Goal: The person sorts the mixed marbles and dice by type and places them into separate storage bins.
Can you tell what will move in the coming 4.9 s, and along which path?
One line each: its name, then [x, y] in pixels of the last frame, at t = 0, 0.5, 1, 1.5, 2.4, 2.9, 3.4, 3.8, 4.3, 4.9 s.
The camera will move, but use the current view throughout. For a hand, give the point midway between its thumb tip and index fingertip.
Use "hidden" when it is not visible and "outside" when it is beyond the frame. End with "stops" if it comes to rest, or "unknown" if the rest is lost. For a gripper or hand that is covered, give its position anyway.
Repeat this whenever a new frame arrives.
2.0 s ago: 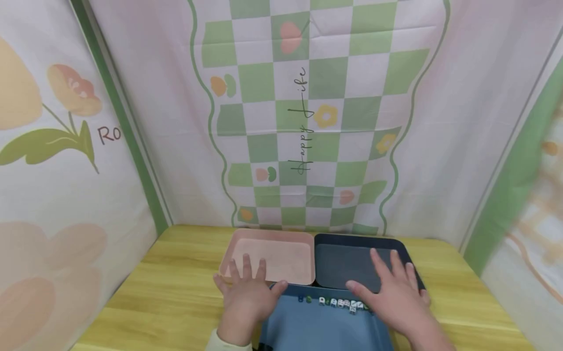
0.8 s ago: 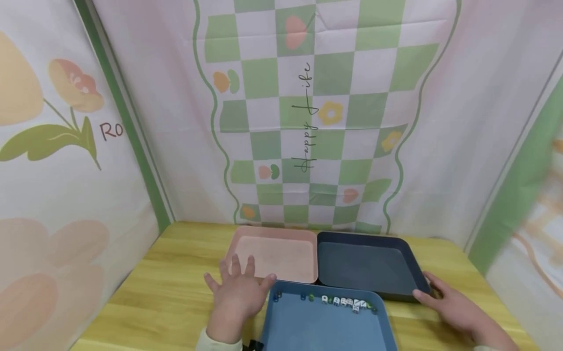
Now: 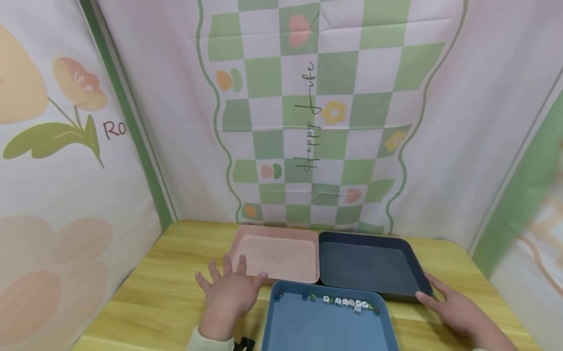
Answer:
small brownish glass marble: [281, 294] [281, 294] [281, 294] [281, 294] hidden hidden hidden hidden hidden [285, 283]
left hand: [267, 265] [280, 263] [280, 268] [292, 287] [296, 299] [295, 297] [295, 298] [294, 302] [296, 302] [297, 281]

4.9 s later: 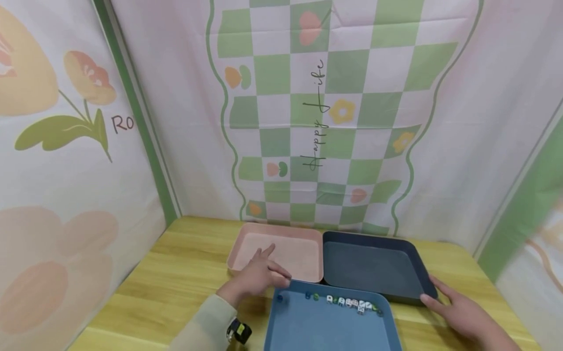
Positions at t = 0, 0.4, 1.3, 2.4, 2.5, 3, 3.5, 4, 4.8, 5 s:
small brownish glass marble: [289, 281] [268, 243] [246, 237] hidden hidden hidden hidden hidden [241, 246] [241, 246]
left hand: [301, 280] [281, 242] [260, 234] [257, 234] [257, 234] [258, 233] [263, 235] [272, 240] [297, 285] [300, 290]

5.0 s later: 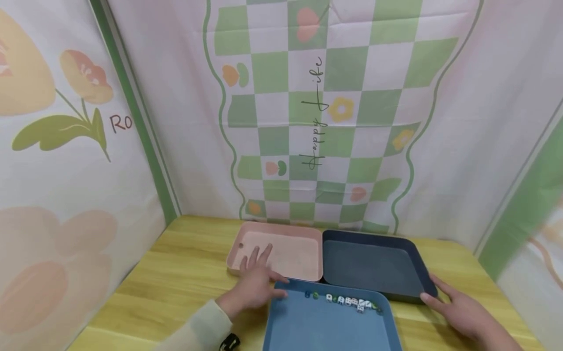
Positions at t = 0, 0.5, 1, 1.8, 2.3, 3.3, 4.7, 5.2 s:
dark blue glass marble: hidden hidden hidden hidden hidden hidden [278, 265] [274, 237]
left hand: [300, 289] [301, 293] [300, 296] [293, 299] [292, 299] [294, 301] [290, 267] [287, 237]

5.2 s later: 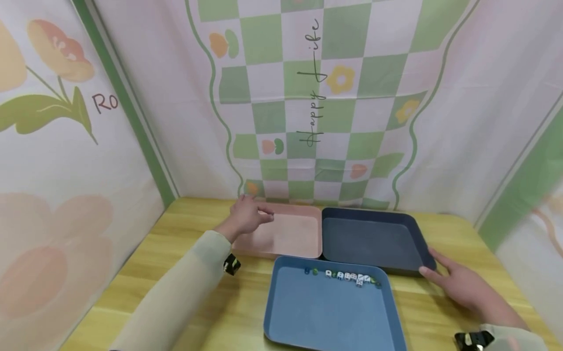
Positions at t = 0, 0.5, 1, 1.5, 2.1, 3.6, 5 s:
left hand: [285, 216] [287, 216] [285, 212] [289, 207] [299, 214] [319, 272] [315, 273]

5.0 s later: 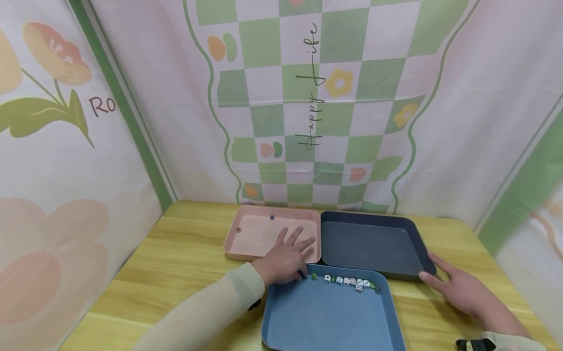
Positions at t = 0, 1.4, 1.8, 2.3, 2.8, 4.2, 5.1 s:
blue glass marble: [304, 276] [308, 279] [309, 273] [301, 257] [291, 235] [296, 220] [296, 220]
left hand: [314, 278] [320, 284] [321, 275] [314, 257] [304, 235] [293, 220] [299, 226]

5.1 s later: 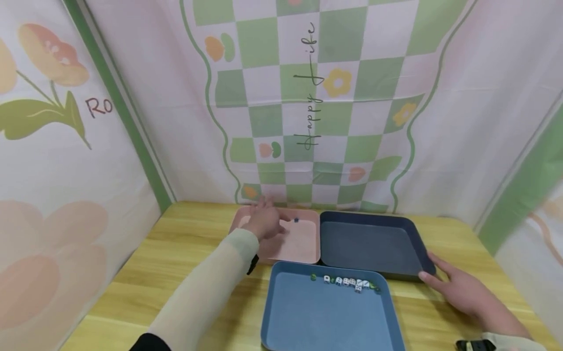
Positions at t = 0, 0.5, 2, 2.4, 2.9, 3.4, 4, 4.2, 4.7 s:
green glass marble: [313, 278] [313, 278] [313, 278] [312, 278] [310, 278] [309, 278] [318, 275] [319, 263] [306, 229]
left hand: [299, 226] [320, 245] [325, 278] [323, 278] [320, 278] [320, 281] [331, 276] [330, 264] [320, 229]

